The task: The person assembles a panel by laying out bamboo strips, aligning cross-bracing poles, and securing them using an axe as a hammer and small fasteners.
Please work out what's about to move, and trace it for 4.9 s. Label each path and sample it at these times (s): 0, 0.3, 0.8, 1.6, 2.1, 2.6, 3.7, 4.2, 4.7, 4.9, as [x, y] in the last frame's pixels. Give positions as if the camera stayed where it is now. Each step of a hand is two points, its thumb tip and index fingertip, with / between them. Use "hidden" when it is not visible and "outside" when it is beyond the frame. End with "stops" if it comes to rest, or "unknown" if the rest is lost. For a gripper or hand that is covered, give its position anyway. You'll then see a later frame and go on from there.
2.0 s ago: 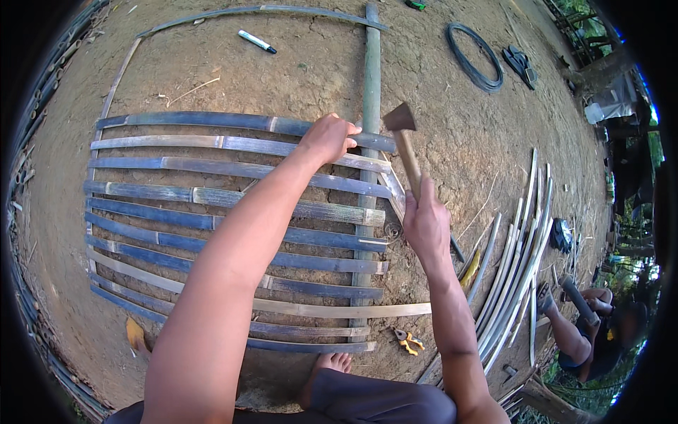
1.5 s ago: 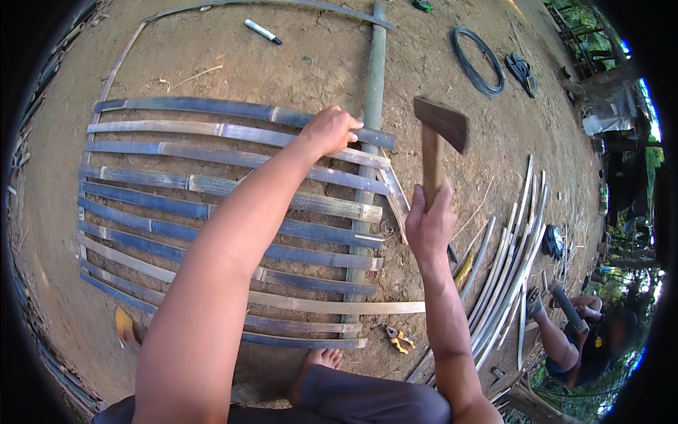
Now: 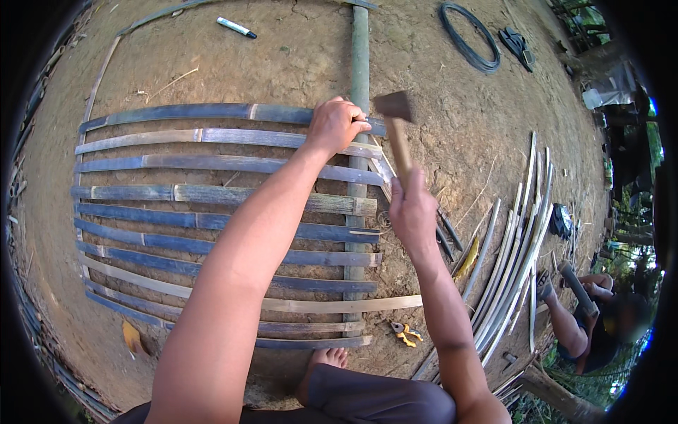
axe with wooden handle: [398, 141] [410, 138] [406, 136] [399, 149] [425, 135] [465, 154] [458, 140] [404, 139] [447, 151] [418, 137]
left hand: [368, 128]/[361, 123] [367, 129]/[360, 123] [365, 127]/[360, 120] [342, 128]/[347, 109] [328, 123]/[323, 115] [327, 128]/[328, 114] [327, 128]/[329, 113] [333, 125]/[329, 119] [331, 128]/[333, 116] [332, 126]/[327, 120]
right hand: [398, 182]/[413, 162] [400, 181]/[414, 163] [405, 181]/[418, 164] [398, 190]/[410, 175] [407, 175]/[423, 157] [422, 179]/[446, 161] [438, 167]/[451, 151] [422, 161]/[425, 145] [428, 156]/[432, 144] [427, 157]/[429, 140]

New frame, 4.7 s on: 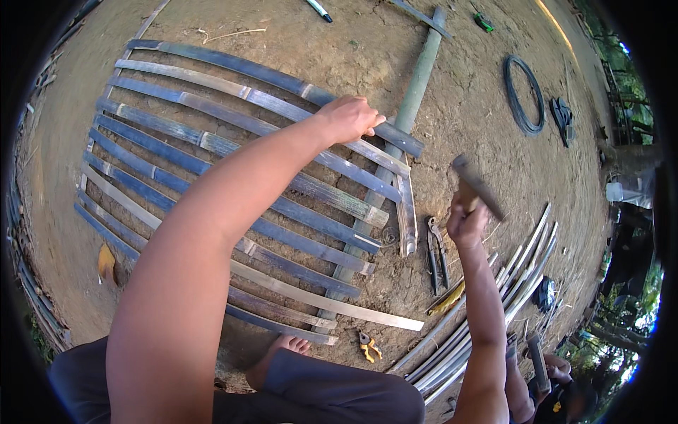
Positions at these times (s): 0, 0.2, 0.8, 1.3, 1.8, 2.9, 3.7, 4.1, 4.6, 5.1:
axe with wooden handle: [469, 193] [447, 172] [444, 161] [425, 182] [501, 211] [464, 197] stops
short split bamboo trough: [407, 212] [407, 212] [407, 212] [407, 212] [407, 212] [407, 212] [407, 212] [407, 212] [407, 212] [417, 221]
left hand: [369, 133]/[375, 122] [371, 131]/[369, 124] [370, 131]/[372, 120] [366, 131]/[375, 118] [304, 102]/[317, 78] [308, 98]/[304, 77] [406, 135]/[388, 127] [358, 270]/[377, 232] [338, 255]/[383, 232] [335, 271]/[382, 242]
right hand: [448, 191]/[456, 182] [447, 191]/[455, 177] [438, 190]/[444, 186] [431, 200]/[439, 199] [441, 176]/[453, 157] [406, 202]/[424, 172] [346, 279]/[385, 264] [361, 278]/[380, 267] [374, 283]/[385, 274] [423, 217]/[413, 226]

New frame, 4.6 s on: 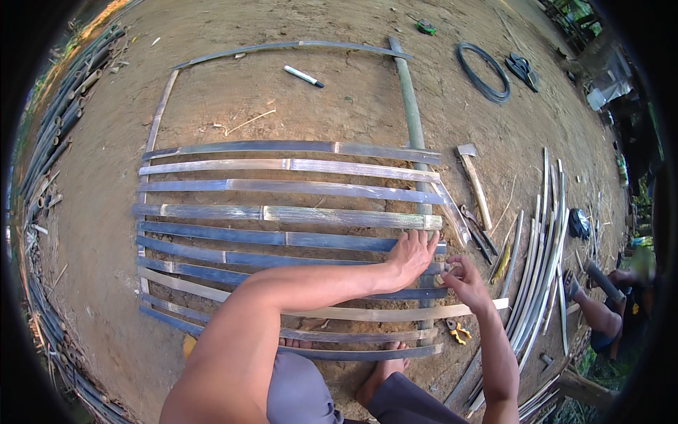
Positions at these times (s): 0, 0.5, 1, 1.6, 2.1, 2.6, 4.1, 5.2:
axe with wooden handle: [475, 182] [475, 182] [475, 182] [475, 182] [475, 182] [481, 182] [487, 179] [488, 207]
short split bamboo trough: [450, 210] [457, 212] [456, 208] [481, 151] [474, 196] [453, 248] stops
left hand: [409, 265]/[435, 232] [413, 276]/[438, 239] [415, 279]/[442, 240] [400, 272]/[425, 237] [404, 274]/[423, 238] [389, 148]/[373, 149] [379, 153]/[375, 137] [358, 158]/[352, 145]
right hand: [445, 272]/[449, 263] [458, 208]/[454, 219] [450, 218]/[468, 219] [478, 203]/[488, 198] [463, 226]/[471, 219] [483, 222]/[490, 214] [481, 209]/[489, 205] [455, 264]/[462, 240]

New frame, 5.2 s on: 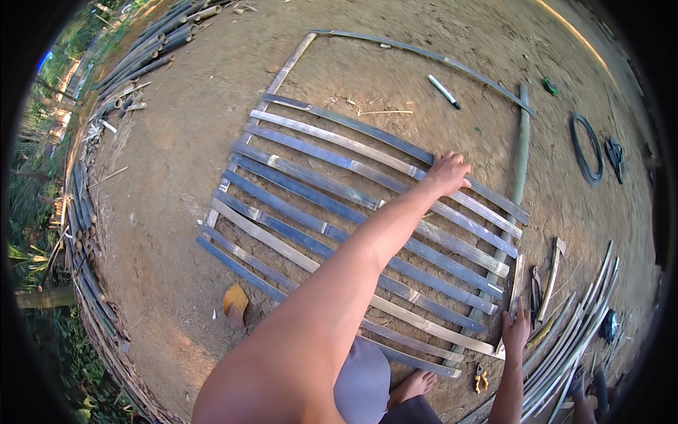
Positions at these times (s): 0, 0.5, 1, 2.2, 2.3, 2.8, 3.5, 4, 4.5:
short split bamboo trough: [514, 302] [533, 289] [540, 287] stops
blue-grey bamboo strip: [281, 297] [281, 297] [312, 317] [297, 301] [297, 301] [300, 298] [294, 298] stops
left hand: [468, 187]/[465, 172] [443, 208]/[445, 194] [281, 304]/[281, 311] [257, 267]/[267, 275] [221, 253]/[235, 259] [199, 232]/[212, 231] [195, 232]/[207, 230] [194, 229]/[208, 230] [196, 226]/[209, 232]
right hand: [506, 316]/[521, 297] [520, 308]/[537, 302] [492, 312]/[498, 316] [495, 307]/[504, 304] [480, 311]/[492, 299] [318, 321]/[306, 302] [319, 317]/[305, 300] [322, 315]/[308, 298] [324, 314]/[308, 297]

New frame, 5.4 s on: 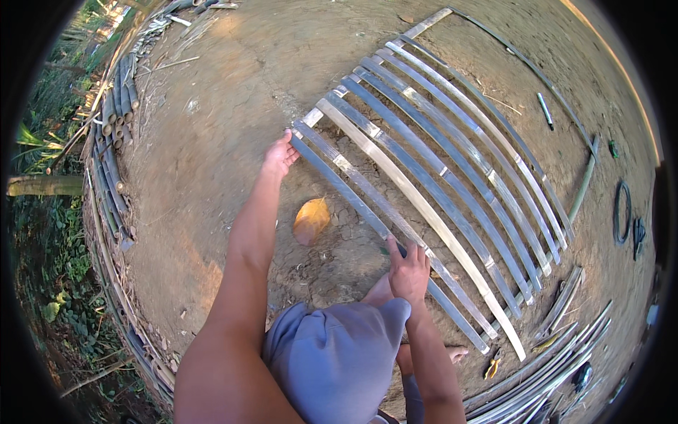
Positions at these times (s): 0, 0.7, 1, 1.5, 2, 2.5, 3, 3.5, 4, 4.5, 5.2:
long pale bamboo strip: [429, 212] [429, 212] [430, 219] [417, 221] [418, 233] stops
blue-grey bamboo strip: [383, 231] [388, 242] [389, 242] [385, 242] [398, 247] stops
narrow brownish bamboo strip: [397, 218] [404, 231] [410, 235] stops
dark blue bamboo strip: [438, 193] [438, 193] [438, 193] [438, 193] [430, 201] [422, 202] stops
blue-grey bamboo strip: [449, 176] [449, 176] [449, 176] [449, 176] [449, 176] [448, 183] [456, 189] stops
left hand: [289, 129]/[294, 135] [298, 122]/[296, 133] [301, 123]/[295, 134] [297, 127]/[290, 140] [349, 125]/[340, 101] [369, 132]/[368, 104] [409, 135]/[410, 112] [413, 133]/[414, 116] [412, 133]/[412, 115] [405, 207]/[407, 188] [415, 292]/[413, 295]
right hand: [399, 260]/[391, 238] [434, 275]/[449, 259] [443, 251]/[455, 237] [443, 248]/[453, 233] [459, 236]/[468, 224] [475, 226]/[482, 214] [492, 211]/[502, 196] [486, 203]/[499, 191] [483, 196]/[497, 188] [501, 246]/[516, 239] [493, 323]/[486, 332]

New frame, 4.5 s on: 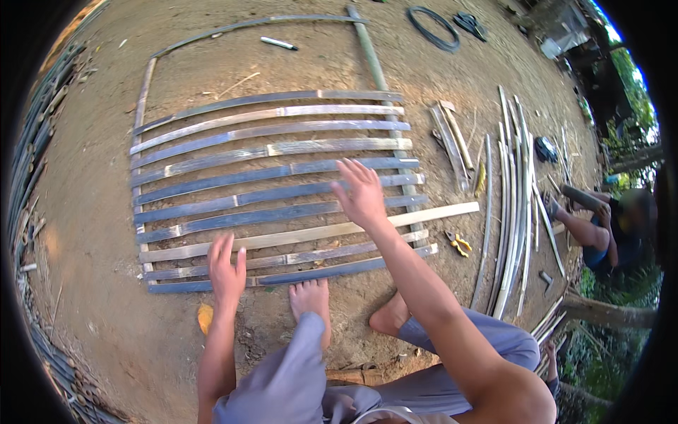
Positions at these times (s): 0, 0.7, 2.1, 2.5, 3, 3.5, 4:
left hand: [243, 250]/[230, 236] [324, 286]/[329, 286] [425, 279]/[415, 269] [528, 395]/[541, 356] unknown
right hand: [338, 184]/[344, 163] [417, 224]/[423, 232] [432, 201]/[432, 205] [415, 212]/[417, 216] [427, 198]/[428, 190] [485, 133]/[484, 117] [456, 139]/[455, 125]

